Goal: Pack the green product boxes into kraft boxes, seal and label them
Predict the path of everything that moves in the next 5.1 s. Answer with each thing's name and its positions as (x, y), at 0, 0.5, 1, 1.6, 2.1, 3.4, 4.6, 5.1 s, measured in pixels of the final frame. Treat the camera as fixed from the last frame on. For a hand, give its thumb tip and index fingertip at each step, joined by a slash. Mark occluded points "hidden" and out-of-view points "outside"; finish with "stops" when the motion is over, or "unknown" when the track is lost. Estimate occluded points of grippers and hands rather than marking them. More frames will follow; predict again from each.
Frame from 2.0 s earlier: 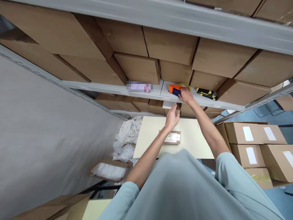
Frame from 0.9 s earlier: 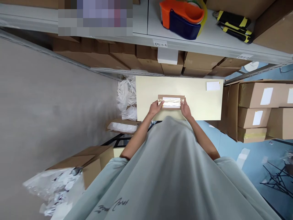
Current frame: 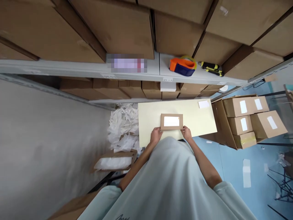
orange and blue tape dispenser: (183, 66) (183, 67) (179, 62) (195, 121) (201, 131) (216, 133) (190, 123) (189, 121)
left hand: (161, 132)/(162, 129) (163, 97)/(165, 92) (185, 110)/(187, 105) (198, 129)/(196, 127) (205, 137)/(199, 130) (216, 147)/(220, 146) (177, 129)/(177, 130) (175, 124)/(172, 125)
right hand: (182, 130)/(181, 130) (187, 76)/(188, 68) (178, 70)/(181, 62) (197, 127)/(191, 125) (204, 138)/(199, 133) (214, 135)/(211, 136) (191, 128)/(192, 125) (189, 126)/(190, 124)

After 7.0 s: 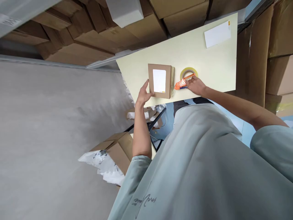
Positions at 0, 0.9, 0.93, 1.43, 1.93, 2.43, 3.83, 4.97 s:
small kraft box: hidden (162, 86) (163, 86) (157, 88) (158, 91) (158, 92) (152, 99) (157, 90)
orange and blue tape dispenser: (186, 79) (200, 82) (203, 80) (187, 82) (195, 88) (190, 72) outside hidden
right hand: (189, 84)/(187, 83) (200, 88)/(197, 84) (202, 86)/(199, 82) (190, 87)/(188, 84) (199, 91)/(196, 89) (186, 79)/(190, 71) outside (174, 89)/(172, 87)

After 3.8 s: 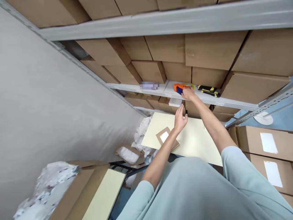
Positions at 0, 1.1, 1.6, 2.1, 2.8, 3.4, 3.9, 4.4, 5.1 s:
small kraft box: (167, 139) (169, 138) (168, 138) (170, 131) (175, 130) (180, 126) stops
left hand: (185, 115)/(184, 104) (177, 145)/(174, 140) (172, 136)/(172, 133) (166, 125)/(165, 126) (170, 129)/(171, 130) (171, 133)/(171, 129) (190, 127)/(191, 122) (207, 128)/(206, 127) (204, 127)/(204, 126)
right hand: (182, 93)/(184, 89) (179, 143)/(178, 142) (182, 139)/(181, 143) (181, 133)/(178, 136) (182, 130)/(184, 134) (187, 136)/(188, 131) (210, 131)/(210, 131) (216, 127)/(216, 127) (216, 128)/(216, 128)

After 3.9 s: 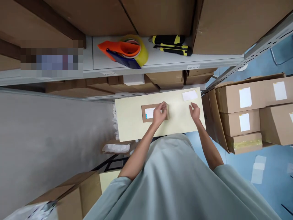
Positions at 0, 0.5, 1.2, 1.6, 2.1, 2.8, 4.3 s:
white label with yellow corner: (190, 95) (189, 96) (188, 97) (189, 96) (195, 94) (202, 94) hidden
left hand: (165, 109)/(165, 102) (186, 100)/(185, 100) (183, 100)/(182, 99) (183, 97)/(183, 98) (192, 98)/(195, 94) (191, 99)/(195, 95) (191, 108)/(195, 102)
right hand: (189, 105)/(189, 103) (195, 96)/(195, 95) (195, 97)/(195, 97) (196, 96)/(195, 98) (199, 90)/(199, 92) (207, 90)/(206, 93) unknown

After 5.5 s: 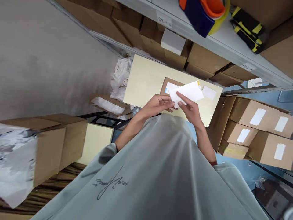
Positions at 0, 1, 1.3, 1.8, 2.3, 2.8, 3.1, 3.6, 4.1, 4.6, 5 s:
white label with yellow corner: (187, 94) (16, 46) (24, 39) (82, 71) (107, 81) (155, 83) (175, 88) (184, 96) (168, 100) (173, 92) (173, 92)
left hand: (178, 106)/(177, 106) (111, 84)/(113, 85) (105, 81)/(108, 82) unknown
right hand: (177, 103)/(173, 93) (104, 86)/(117, 85) (105, 77)/(114, 84) (135, 90)/(138, 95) (145, 98)/(150, 101) (161, 105)/(160, 103) (171, 105)/(170, 105) (189, 94)/(187, 96) (172, 111)/(171, 113) (182, 96)/(182, 97) (183, 96)/(183, 97)

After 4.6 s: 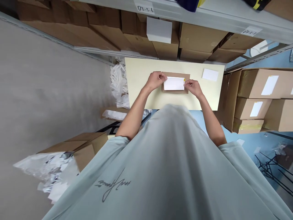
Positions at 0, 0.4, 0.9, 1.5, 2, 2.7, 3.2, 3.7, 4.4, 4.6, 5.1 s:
orange and blue tape dispenser: (190, 4) (190, 4) (190, 4) (190, 4) (190, 4) (190, 4) (190, 4) outside outside outside outside
left hand: (165, 79)/(167, 80) (167, 79)/(168, 79) (168, 78)/(168, 78) (168, 78)/(168, 79) (171, 84)/(169, 79) (176, 88)/(176, 80) (171, 87)/(170, 77) (179, 49)/(178, 19) (165, 74)/(162, 56) (165, 78)/(162, 63) (157, 90)/(154, 85)
right hand: (184, 85)/(185, 86) (184, 85)/(185, 86) (185, 85)/(185, 85) (185, 85)/(184, 86) (182, 87)/(184, 86) (176, 84)/(177, 75) (179, 85)/(180, 76) outside unknown

